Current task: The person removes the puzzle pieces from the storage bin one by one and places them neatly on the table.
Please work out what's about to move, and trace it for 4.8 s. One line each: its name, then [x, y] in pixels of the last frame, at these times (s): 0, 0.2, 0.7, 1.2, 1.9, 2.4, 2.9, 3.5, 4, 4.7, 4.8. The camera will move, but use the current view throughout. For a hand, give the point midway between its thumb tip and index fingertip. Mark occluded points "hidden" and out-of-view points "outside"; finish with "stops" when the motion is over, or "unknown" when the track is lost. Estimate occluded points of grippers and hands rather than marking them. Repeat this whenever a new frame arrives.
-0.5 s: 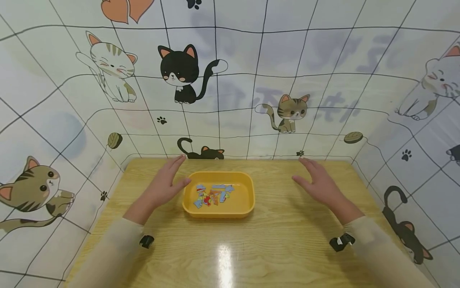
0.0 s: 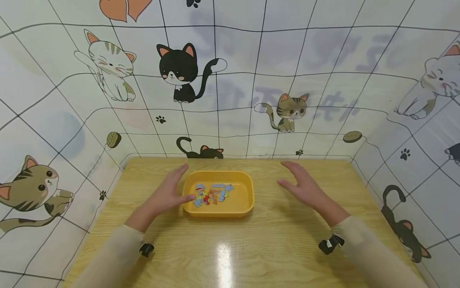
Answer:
left hand: [195, 181] [196, 185] [201, 190] stops
right hand: [283, 171] [276, 173] [263, 175] [255, 178] [235, 185] [226, 190] [222, 194] [224, 197] [224, 198] [221, 192] [221, 191]

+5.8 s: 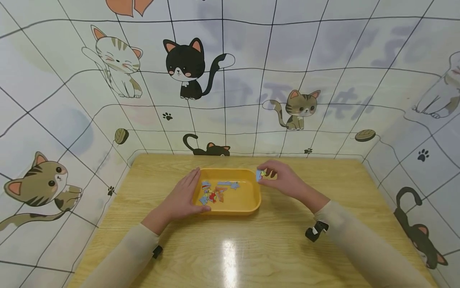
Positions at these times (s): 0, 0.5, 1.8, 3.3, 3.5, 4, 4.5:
blue and yellow puzzle piece: [260, 175] [272, 173] [272, 183] stops
right hand: [261, 176] [273, 174] [273, 184] [273, 185] [274, 184] [272, 174] [254, 177]

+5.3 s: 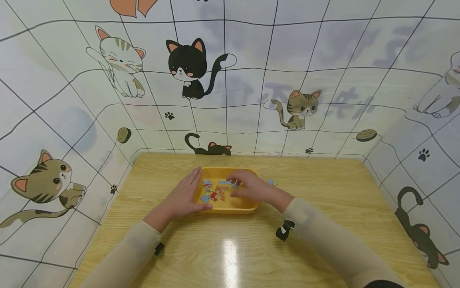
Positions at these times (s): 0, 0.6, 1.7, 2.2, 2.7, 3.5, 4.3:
orange puzzle piece: [221, 196] [222, 195] [222, 194] [222, 195] [222, 193] [237, 184] [266, 175]
right hand: [231, 188] [224, 195] [221, 198] [222, 198] [222, 195] [236, 185] [266, 178]

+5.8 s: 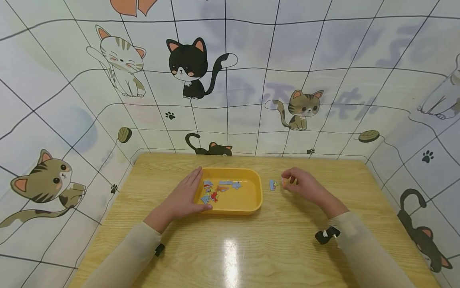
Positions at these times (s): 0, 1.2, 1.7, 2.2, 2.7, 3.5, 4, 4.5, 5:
right hand: [286, 182] [283, 186] [283, 187] [283, 186] [273, 176] [246, 182] [239, 183] [238, 185] [238, 188]

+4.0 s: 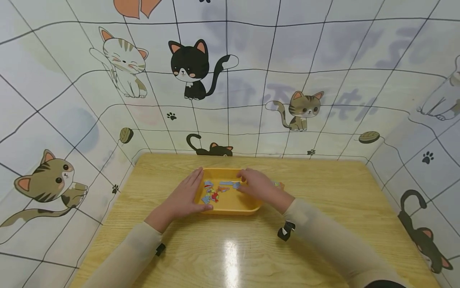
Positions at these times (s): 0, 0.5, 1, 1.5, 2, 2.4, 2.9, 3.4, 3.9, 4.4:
light blue puzzle piece: [236, 186] [236, 186] [235, 187] [234, 189] [233, 192] [230, 191] [229, 189] [238, 183] [254, 177] [270, 173]
right hand: [240, 183] [238, 186] [238, 188] [237, 191] [237, 194] [235, 194] [232, 191] [241, 187] [256, 180] [272, 176]

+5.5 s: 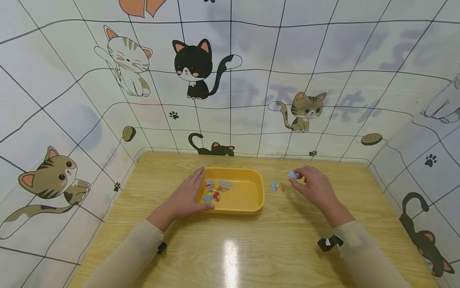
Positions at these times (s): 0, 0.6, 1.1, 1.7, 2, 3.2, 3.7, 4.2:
light blue puzzle piece: [293, 175] [295, 178] [294, 184] [292, 186] [291, 186] [291, 186] [291, 188] hidden
right hand: [296, 178] [299, 181] [297, 186] [296, 190] [295, 190] [294, 189] [295, 183] [288, 180]

